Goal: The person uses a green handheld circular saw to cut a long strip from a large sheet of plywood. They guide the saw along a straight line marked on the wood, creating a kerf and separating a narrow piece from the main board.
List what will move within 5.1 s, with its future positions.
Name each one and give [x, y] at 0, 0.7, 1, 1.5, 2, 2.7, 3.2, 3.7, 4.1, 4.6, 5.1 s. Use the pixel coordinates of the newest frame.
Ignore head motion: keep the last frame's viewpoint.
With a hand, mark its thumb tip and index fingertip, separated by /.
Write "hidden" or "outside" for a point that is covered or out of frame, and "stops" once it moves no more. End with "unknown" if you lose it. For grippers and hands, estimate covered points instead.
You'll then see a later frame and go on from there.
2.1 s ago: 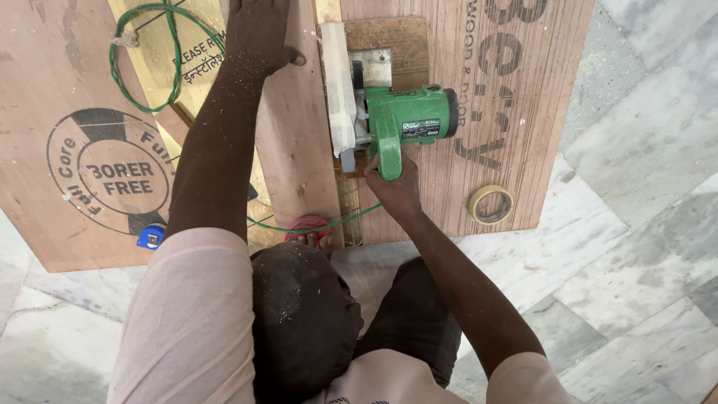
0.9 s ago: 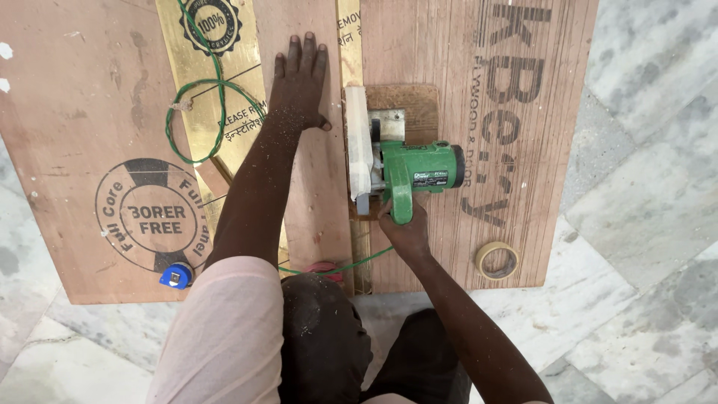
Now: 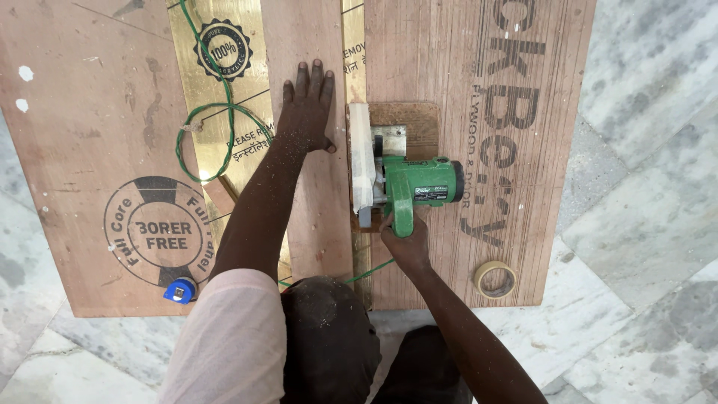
green circular saw: [405, 181] [405, 173] [406, 170] [406, 164] [407, 158] [406, 149] [407, 143] [407, 139] [407, 134] [407, 128] [406, 124]
right hand: [385, 229]/[388, 222] [385, 220]/[387, 212] [385, 218]/[387, 210] [384, 213]/[387, 205] [384, 207]/[388, 200] [384, 199]/[387, 191] [384, 194]/[388, 186] [384, 189]/[388, 183] [383, 182]/[388, 176] [383, 178]/[389, 172] [384, 174]/[390, 167]

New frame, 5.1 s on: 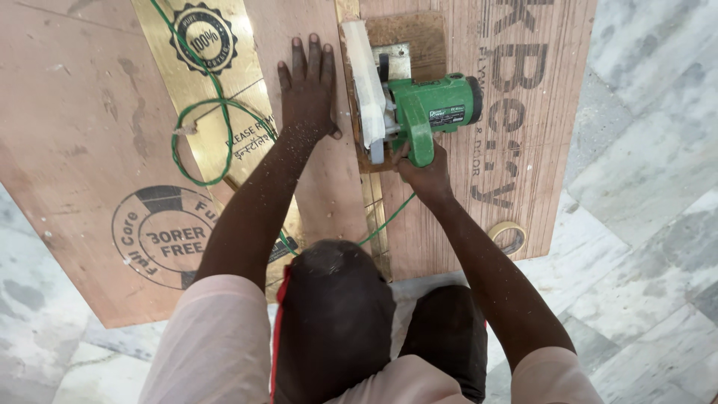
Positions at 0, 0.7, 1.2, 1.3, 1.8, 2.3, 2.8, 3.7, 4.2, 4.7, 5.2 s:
green circular saw: [417, 107] [415, 101] [417, 91] [417, 91] [417, 85] [416, 75] [417, 66] [417, 49] [417, 42] [417, 33] [416, 25]
green power cord: [223, 101] [223, 101] [223, 101] [223, 101] [223, 101] [223, 101] [223, 101] [223, 101] [223, 101] [223, 98] [222, 86]
left hand: [338, 135]/[324, 45] [337, 138]/[325, 46] [336, 138]/[327, 43] [336, 139]/[327, 43] [335, 139]/[327, 41] [337, 140]/[326, 41] [335, 139]/[326, 42] [334, 139]/[321, 53] [342, 135]/[330, 80] [395, 186]/[380, 163] [316, 194]/[313, 192]
right hand: [399, 162]/[405, 153] [400, 159]/[403, 149] [390, 145]/[400, 142] [391, 141]/[400, 140] [395, 131]/[402, 130] [396, 122]/[401, 121] [395, 111]/[401, 112] [394, 92]/[400, 93] [394, 84]/[398, 85] [394, 74]/[399, 76] [392, 65]/[398, 67]

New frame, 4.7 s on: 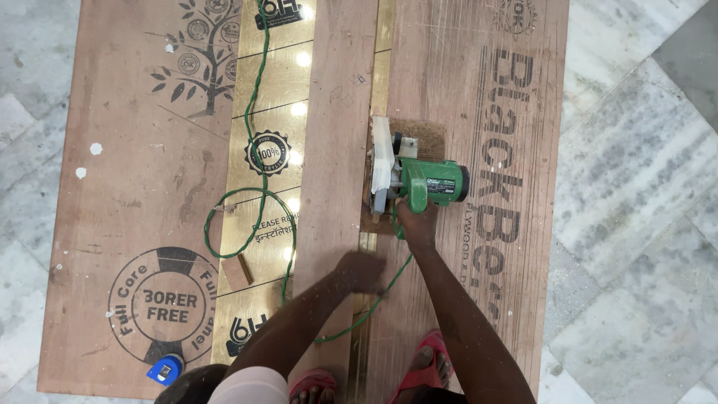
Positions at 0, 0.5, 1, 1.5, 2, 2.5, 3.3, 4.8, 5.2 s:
green circular saw: [418, 177] [418, 172] [419, 167] [420, 162] [421, 156] [421, 150] [421, 140] [421, 117] [422, 111]
green power cord: [265, 191] [265, 185] [254, 124] [270, 133] [282, 122] [284, 117] [287, 110] [294, 93] [292, 95]
left hand: [383, 296]/[374, 273] [310, 289]/[309, 288] [282, 141]/[283, 125] [343, 170]/[334, 110] [341, 168]/[351, 99] [345, 163]/[351, 98] [347, 155]/[354, 90] [347, 145]/[357, 76] [347, 145]/[358, 76]
right hand: [398, 201]/[401, 203] [398, 194]/[401, 196] [399, 188]/[402, 191] [399, 187]/[402, 189] [399, 183]/[403, 185] [400, 177]/[404, 179] [401, 167]/[404, 167] [402, 145]/[406, 148] [402, 138]/[407, 144]

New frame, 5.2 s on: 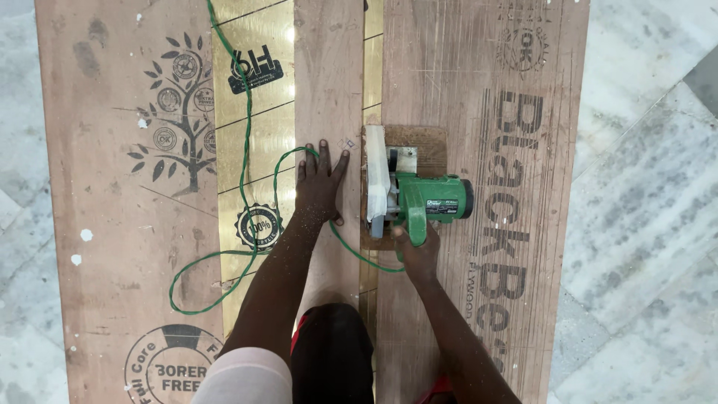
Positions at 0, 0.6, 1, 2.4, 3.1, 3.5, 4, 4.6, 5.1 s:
green circular saw: [416, 194] [415, 192] [415, 190] [417, 172] [417, 163] [418, 157] [418, 148] [418, 140] [417, 133]
green power cord: [276, 177] [275, 179] [275, 177] [275, 156] [275, 154] [275, 153] [275, 152] [274, 145] [273, 142]
left hand: [339, 222]/[345, 150] [338, 222]/[345, 150] [339, 221]/[345, 149] [349, 146]/[336, 113] [352, 135]/[338, 104] [352, 135]/[338, 104] [352, 134]/[339, 102] [352, 123]/[342, 91] [352, 117]/[342, 86]
right hand: [395, 229]/[401, 229] [395, 226]/[422, 202] [395, 218]/[422, 199] [401, 203]/[425, 179] [401, 193]/[424, 170] [402, 186]/[425, 163] [402, 178]/[427, 148] [402, 171]/[426, 139] [402, 164]/[426, 132]

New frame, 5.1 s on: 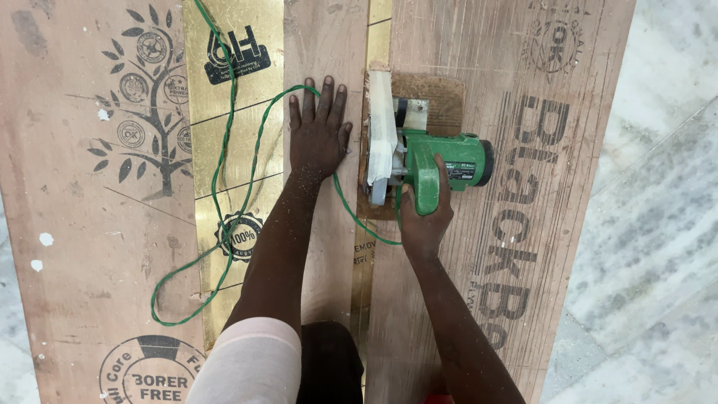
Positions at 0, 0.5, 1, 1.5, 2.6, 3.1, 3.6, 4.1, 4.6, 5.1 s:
green circular saw: [426, 155] [426, 150] [426, 141] [426, 134] [428, 116] [429, 106] [431, 100] [430, 94] [432, 79] [434, 69]
green power cord: [257, 149] [256, 147] [257, 145] [257, 139] [259, 120] [260, 106] [262, 101] [263, 101] [265, 86] [267, 78]
left hand: [350, 122]/[340, 85] [350, 117]/[342, 81] [350, 113]/[343, 76] [348, 101]/[341, 63] [349, 76]/[342, 36] [349, 58]/[343, 17] [350, 53]/[344, 12] [350, 51]/[345, 9] [352, 32]/outside [353, 24]/outside
right hand: [406, 189]/[438, 155] [407, 181]/[438, 148] [408, 173]/[438, 140] [409, 166]/[439, 133] [410, 149]/[439, 113] [412, 141]/[441, 104] [412, 132]/[441, 94] [412, 124]/[441, 85] [412, 113]/[442, 75] [414, 102]/[445, 63]

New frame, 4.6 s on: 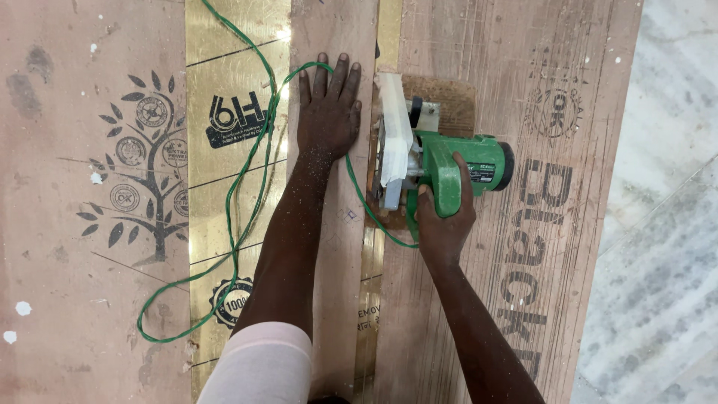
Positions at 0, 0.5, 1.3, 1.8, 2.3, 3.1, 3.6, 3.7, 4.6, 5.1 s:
green circular saw: [442, 157] [443, 148] [444, 133] [445, 125] [446, 117] [447, 104] [447, 97] [447, 94] [447, 78] [448, 69]
green power cord: [268, 155] [269, 146] [269, 136] [269, 132] [269, 127] [270, 119] [271, 112] [271, 110] [271, 101] [270, 97]
left hand: [357, 103]/[354, 64] [358, 95]/[355, 55] [359, 82]/[356, 43] [359, 75]/[356, 38] [359, 65]/[356, 28] [360, 54]/[356, 22] [360, 46]/[358, 13] [361, 46]/[358, 11] [362, 35]/outside [362, 24]/outside
right hand: [422, 190]/[453, 154] [424, 179]/[455, 143] [426, 163]/[457, 126] [427, 155]/[458, 118] [428, 148]/[459, 109] [429, 138]/[461, 98] [429, 131]/[461, 90] [430, 127]/[462, 86] [431, 112]/[463, 72] [433, 104]/[464, 62]

